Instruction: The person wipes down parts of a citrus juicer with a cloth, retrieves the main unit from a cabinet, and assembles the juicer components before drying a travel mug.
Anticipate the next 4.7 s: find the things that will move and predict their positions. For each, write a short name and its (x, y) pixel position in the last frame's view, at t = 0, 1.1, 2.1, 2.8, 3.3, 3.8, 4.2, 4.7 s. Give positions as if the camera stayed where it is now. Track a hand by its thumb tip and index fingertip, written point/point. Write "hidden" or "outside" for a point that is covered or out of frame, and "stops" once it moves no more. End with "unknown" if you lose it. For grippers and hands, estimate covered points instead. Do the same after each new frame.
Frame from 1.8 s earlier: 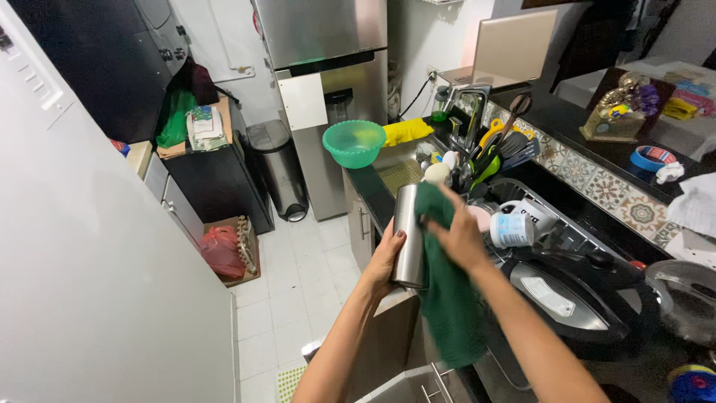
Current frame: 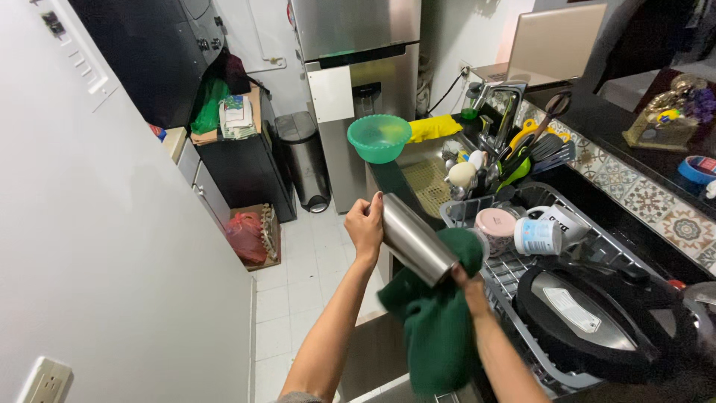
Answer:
stainless steel travel mug: (416, 238) (367, 254) (400, 264) (382, 262) (379, 278) (391, 283) (387, 295) (359, 307)
dark green cloth: (436, 313) (418, 264) (448, 289) (404, 329) (414, 328) (428, 327) (426, 348) (465, 339)
left hand: (381, 194)/(375, 213) (393, 280)/(387, 290) (352, 271)/(369, 276) (368, 289)/(368, 304) (382, 305)/(383, 308) (378, 299)/(356, 267) (339, 273)/(350, 275) (326, 301)/(346, 304)
right hand: (448, 263)/(457, 254) (389, 269)/(387, 239) (467, 244)/(459, 226) (434, 274)/(421, 283) (409, 272)/(408, 279) (434, 283)/(439, 278) (419, 290)/(432, 292) (489, 290)/(483, 289)

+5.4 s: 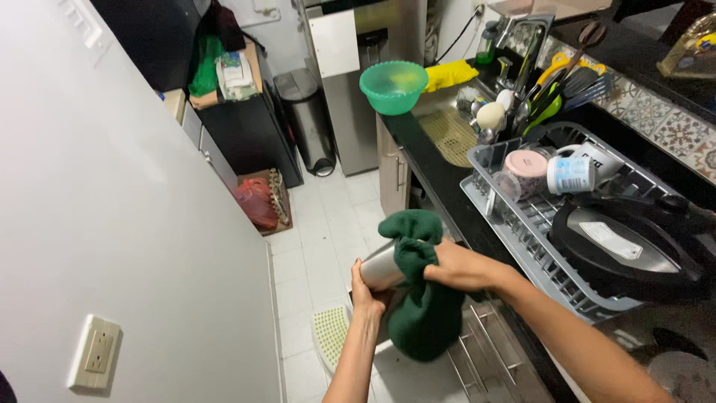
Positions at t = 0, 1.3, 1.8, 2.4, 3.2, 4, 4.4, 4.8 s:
stainless steel travel mug: (384, 268) (374, 279) (374, 278) (372, 281) (357, 272) (361, 282) (357, 271) (378, 267)
dark green cloth: (422, 289) (410, 288) (416, 294) (413, 297) (412, 274) (410, 286) (411, 262) (424, 264)
left hand: (359, 253)/(375, 266) (345, 260)/(353, 270) (337, 257)/(347, 256) (334, 260)/(342, 263) (321, 259)/(334, 252) (332, 269)/(344, 274) (322, 263)/(331, 268) (342, 261)/(344, 255)
right hand: (420, 269)/(411, 263) (418, 292)/(402, 262) (418, 306)/(426, 287) (433, 314)/(403, 283) (421, 281)/(414, 264) (418, 310)/(397, 288) (425, 264)/(428, 254) (415, 263)/(415, 246)

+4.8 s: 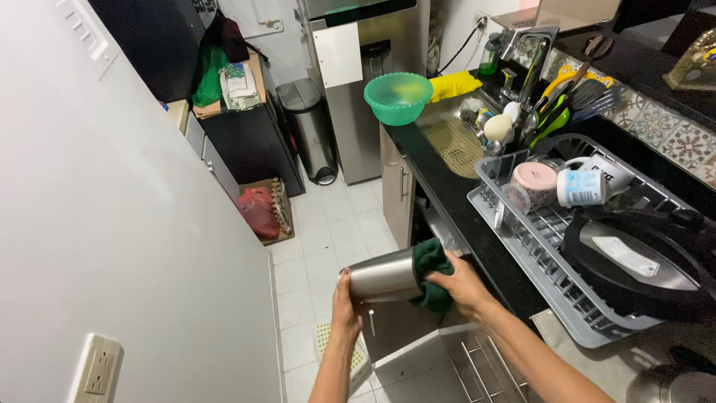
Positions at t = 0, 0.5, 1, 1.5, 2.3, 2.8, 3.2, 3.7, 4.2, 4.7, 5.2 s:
stainless steel travel mug: (384, 278) (403, 276) (411, 281) (411, 285) (400, 290) (403, 275) (367, 267) (373, 249) (382, 257) (414, 248) (434, 212)
dark green cloth: (432, 275) (451, 306) (475, 300) (458, 306) (452, 306) (457, 300) (455, 263) (407, 277) (434, 291) (462, 319) (509, 303)
left hand: (348, 272)/(349, 265) (369, 298)/(374, 281) (386, 299)/(377, 269) (398, 302)/(412, 260) (394, 326)/(397, 263) (387, 311)/(398, 250) (383, 270)/(362, 244) (378, 250)/(380, 245) (360, 246)/(386, 246) (410, 247)/(401, 248) (451, 231)/(420, 213)
right hand: (423, 275)/(422, 257) (443, 262)/(434, 272) (440, 268)/(437, 260) (431, 274)/(429, 276) (435, 294)/(423, 277) (454, 292)/(443, 273) (473, 261)/(472, 259) (412, 285)/(417, 247) (439, 265)/(442, 274) (484, 278)/(479, 285) (547, 331)/(529, 332)

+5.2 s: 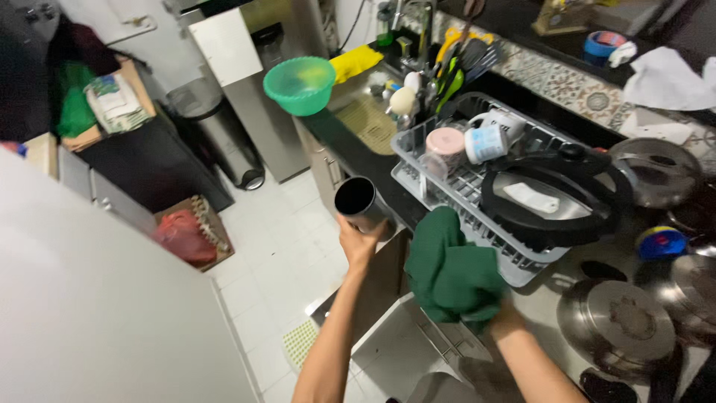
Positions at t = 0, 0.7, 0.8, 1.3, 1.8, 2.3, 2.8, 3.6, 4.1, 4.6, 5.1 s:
stainless steel travel mug: (364, 206) (369, 144) stops
dark green cloth: (453, 272) (489, 231) (487, 231) (472, 194) (438, 233) (448, 236) (469, 229) (488, 206) (491, 203) (483, 197) (489, 208)
left hand: (385, 221)/(351, 209) (387, 160)/(355, 146) (388, 160)/(356, 144) (448, 185)/(421, 159) (416, 220)/(414, 213) (426, 220)/(419, 215) (434, 185)/(430, 185) (438, 133)/(446, 124) (435, 125)/(435, 130) (438, 127)/(433, 130) (442, 130)/(432, 124)
right hand: (490, 289)/(475, 294) (506, 222)/(484, 225) (505, 219)/(485, 225) (481, 175)/(463, 170) (449, 208)/(444, 204) (444, 232)/(442, 174) (458, 189)/(454, 175) (492, 185)/(475, 172) (495, 187)/(480, 174) (490, 168)/(477, 163) (488, 175)/(480, 165)

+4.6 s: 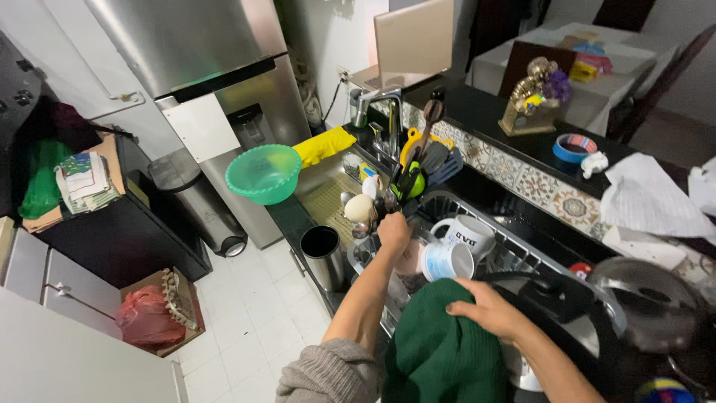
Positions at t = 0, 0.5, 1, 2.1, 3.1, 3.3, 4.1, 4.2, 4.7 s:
dark green cloth: (442, 345) (447, 364) (441, 371) (427, 327) (340, 349) (320, 354) (321, 383) (322, 388) (326, 386)
clear plastic mug lid: hidden (408, 228) (385, 234) (351, 290) (324, 324) (319, 324) (308, 365) (308, 369) (310, 359)
left hand: (405, 226)/(400, 228) (404, 237)/(394, 232) (382, 238)/(369, 234) (335, 297)/(335, 294) outside/(313, 380) (267, 387)/(260, 379) (288, 366)/(294, 371) (290, 370)/(290, 376) (284, 363)/(289, 364)
right hand: (448, 308)/(436, 296) (444, 321)/(437, 303) (453, 329)/(449, 308) (432, 278)/(443, 266) (347, 321)/(346, 301) (342, 330)/(344, 305) (316, 370)/(323, 347) (320, 375)/(324, 350) (327, 360)/(339, 336)

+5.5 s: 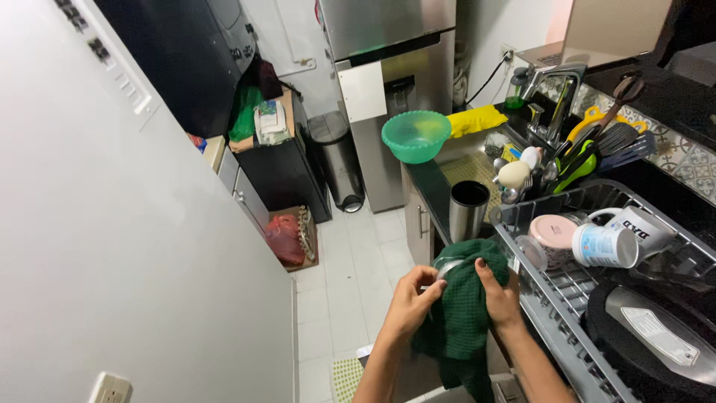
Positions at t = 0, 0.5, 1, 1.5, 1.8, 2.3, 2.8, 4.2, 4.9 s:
dark green cloth: (462, 308) (491, 288) (454, 264) (454, 310) (454, 311) (470, 317) (436, 290) (466, 329) (458, 344)
clear plastic mug lid: (447, 270) (418, 250) (418, 258) (426, 261) (438, 265) (426, 285) hidden (416, 291) (434, 301)
left hand: (442, 281)/(441, 279) (399, 256)/(404, 257) (417, 267)/(423, 263) (404, 262)/(410, 252) (420, 265)/(416, 255) (404, 270)/(422, 260) (398, 274)/(419, 265) (392, 279)/(410, 266) (409, 277)/(427, 271)
right hand: (477, 260)/(471, 263) (533, 264)/(532, 254) (439, 295)/(436, 265) (485, 253)/(466, 263) (450, 278)/(461, 260) (481, 294)/(483, 280) (426, 328)/(422, 296) (490, 272)/(478, 277) (452, 294)/(451, 292)

